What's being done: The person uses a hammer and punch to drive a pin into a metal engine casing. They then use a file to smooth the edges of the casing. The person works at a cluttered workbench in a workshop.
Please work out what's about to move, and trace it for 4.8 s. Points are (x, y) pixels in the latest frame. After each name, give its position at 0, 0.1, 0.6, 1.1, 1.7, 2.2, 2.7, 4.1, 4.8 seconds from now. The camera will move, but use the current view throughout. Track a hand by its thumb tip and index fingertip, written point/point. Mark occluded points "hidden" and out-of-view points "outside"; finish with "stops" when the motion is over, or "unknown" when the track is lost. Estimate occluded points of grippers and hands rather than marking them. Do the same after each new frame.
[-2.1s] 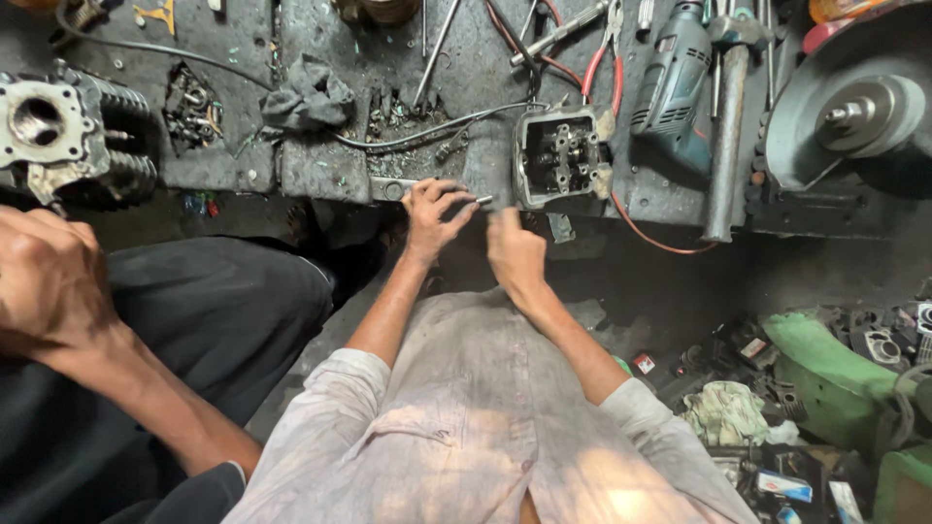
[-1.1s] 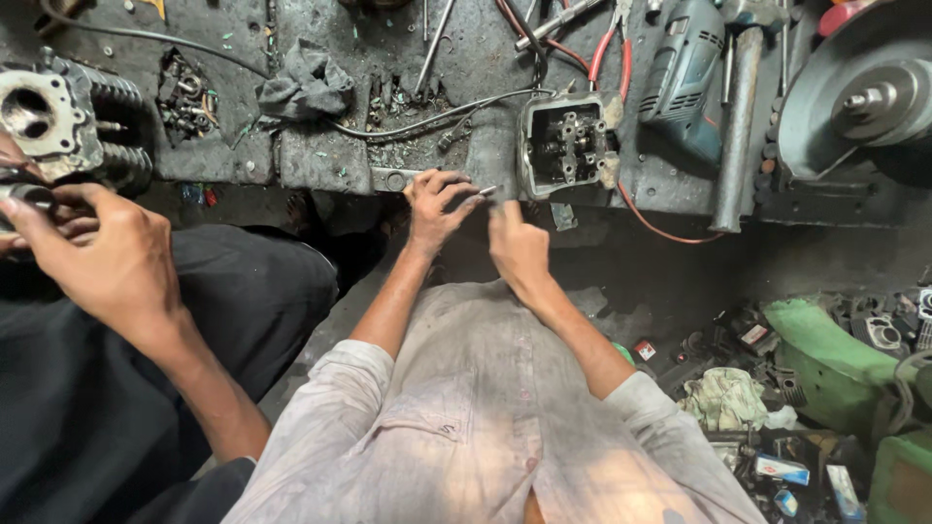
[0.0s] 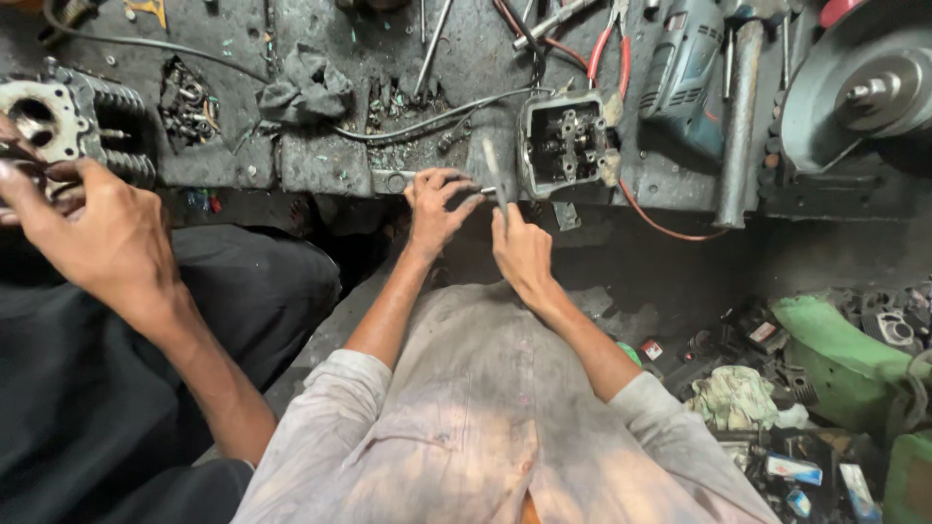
flat metal file: (494, 172) (531, 174) (506, 168) (486, 179) (516, 172) (499, 180) (531, 168) (555, 175) (546, 171)
right hand: (500, 211)/(506, 215) (506, 207)/(508, 209) (500, 206)/(509, 204) (493, 214)/(503, 217) (515, 202)/(508, 214) (503, 209)/(512, 208) (521, 207)/(523, 204) stops

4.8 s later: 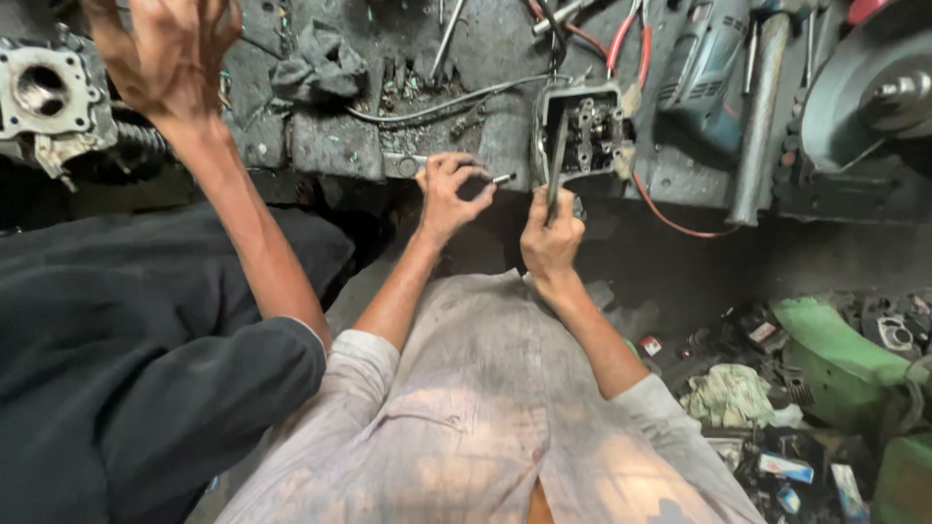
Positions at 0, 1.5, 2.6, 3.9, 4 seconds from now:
flat metal file: (558, 160) (561, 175) (541, 160) (573, 167) (504, 169)

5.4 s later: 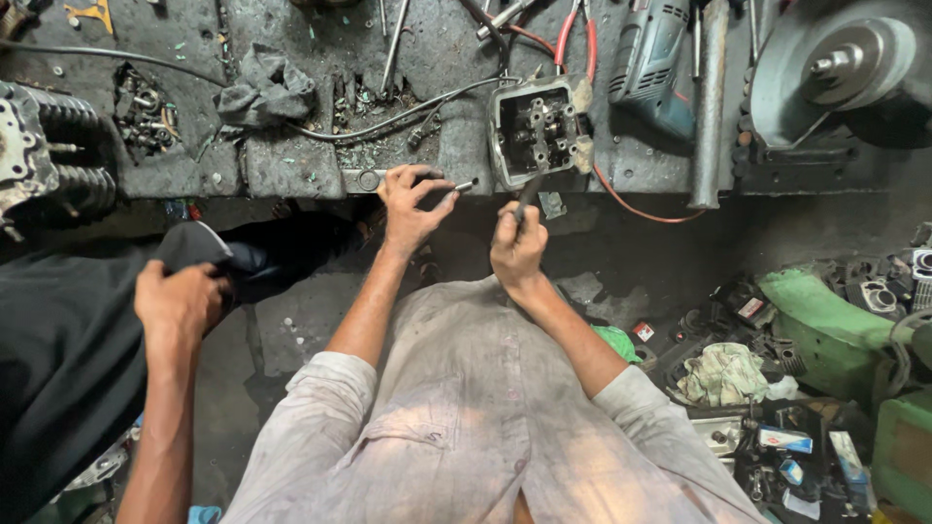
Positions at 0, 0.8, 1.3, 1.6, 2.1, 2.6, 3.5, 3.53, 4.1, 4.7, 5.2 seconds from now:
flat metal file: (530, 189) (466, 182) (521, 158) (520, 160) (469, 181) (465, 177) (526, 192) (504, 187) (518, 168) (480, 167) (482, 175)
right hand: (497, 209)/(497, 209) (486, 208)/(491, 206) (498, 200)/(504, 199) (504, 199)/(511, 201) (487, 206)/(495, 202) (479, 219)/(489, 213) (501, 204)/(502, 206) (492, 207)/(496, 208) (498, 201)/(502, 202) (484, 205)/(492, 204) (483, 207)/(490, 204)

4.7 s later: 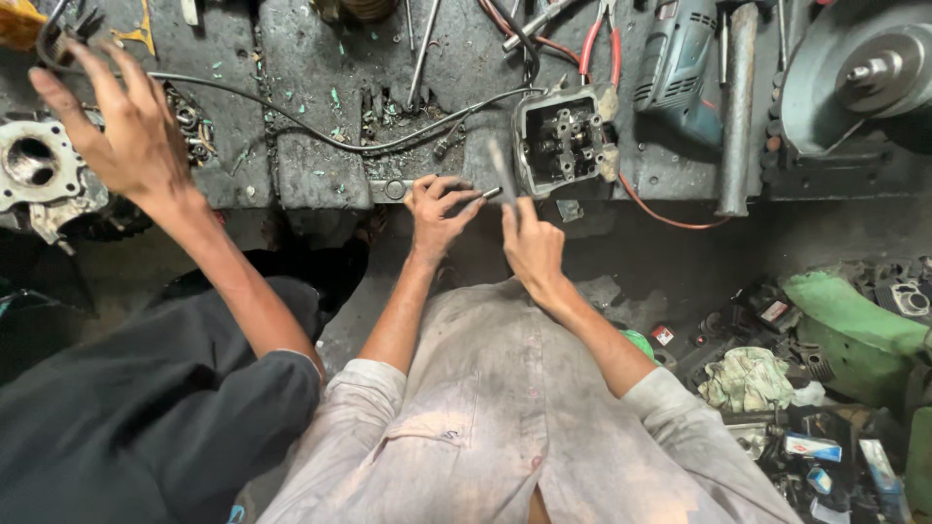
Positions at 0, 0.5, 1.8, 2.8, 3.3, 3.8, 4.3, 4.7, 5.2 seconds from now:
flat metal file: (501, 172) (504, 180) (556, 179) (550, 175) (486, 185) (525, 170) (518, 176) (483, 181) (500, 172)

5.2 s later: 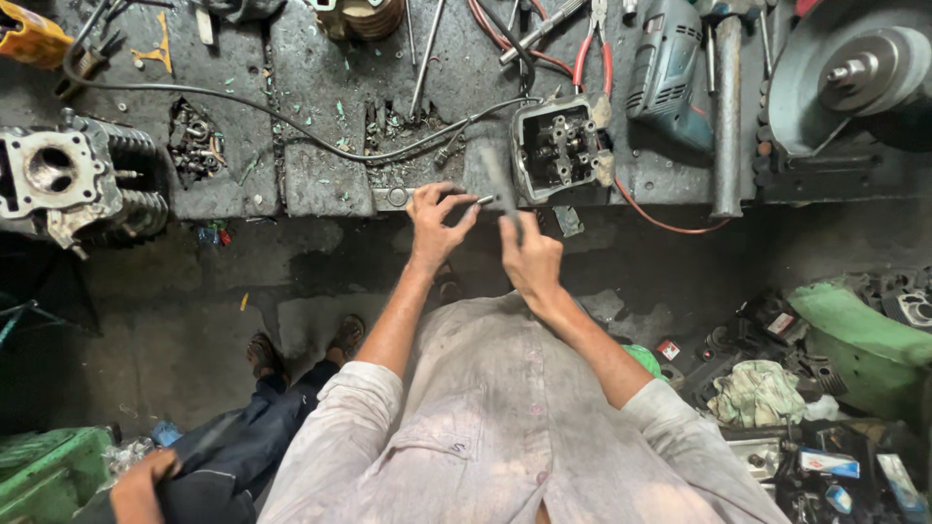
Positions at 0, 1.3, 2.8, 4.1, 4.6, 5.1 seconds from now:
small metal pin: (484, 201) (487, 203) (482, 206) (453, 202) (522, 163) (427, 206)
flat metal file: (499, 182) (503, 189) (484, 196) outside stops
left hand: (477, 213)/(473, 199) (481, 216)/(473, 203) (478, 216)/(470, 204) (444, 208)/(439, 198) (520, 181)/(523, 165) (418, 223)/(407, 214)
right hand: (510, 223)/(515, 220) (508, 221)/(513, 217) (501, 226)/(508, 218) (536, 168)/(520, 173) (527, 171)/(509, 188) (453, 201)/(465, 205)

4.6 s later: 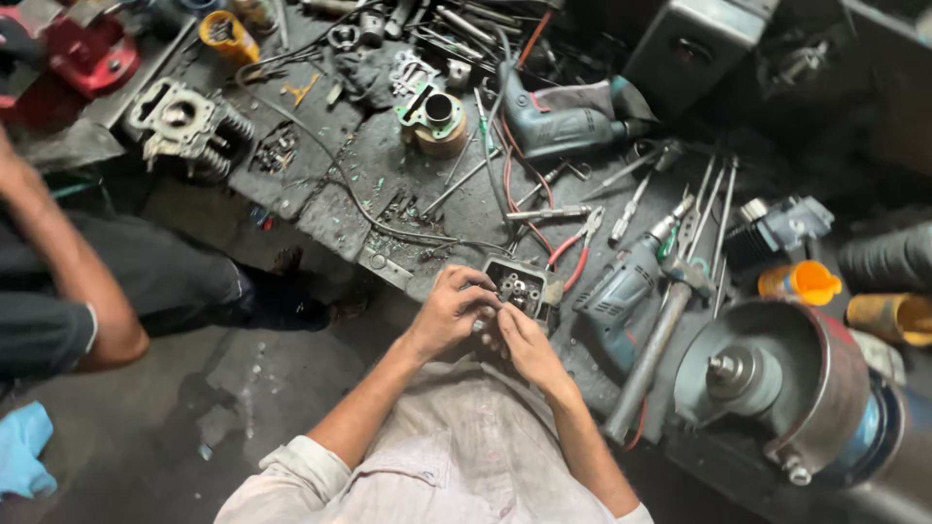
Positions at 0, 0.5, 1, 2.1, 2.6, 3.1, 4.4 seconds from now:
small metal pin: (495, 303) (410, 290) (337, 276) (421, 219) (408, 238) (412, 221) (342, 182)
dark grey rag: (364, 80) (364, 80) (372, 81) (395, 155) (422, 174) (406, 162) (398, 119)
left hand: (488, 315)/(494, 304) (397, 298)/(394, 287) (319, 261)/(334, 268) (413, 223)/(408, 213) (399, 238)/(388, 232) (413, 224)/(413, 212) (333, 188)/(339, 191)
right hand: (500, 313)/(484, 318) (434, 299)/(443, 309) (383, 121)/(387, 105) (450, 209)/(451, 186) (444, 228)/(460, 215) (433, 227)/(442, 215) (425, 112)/(419, 88)

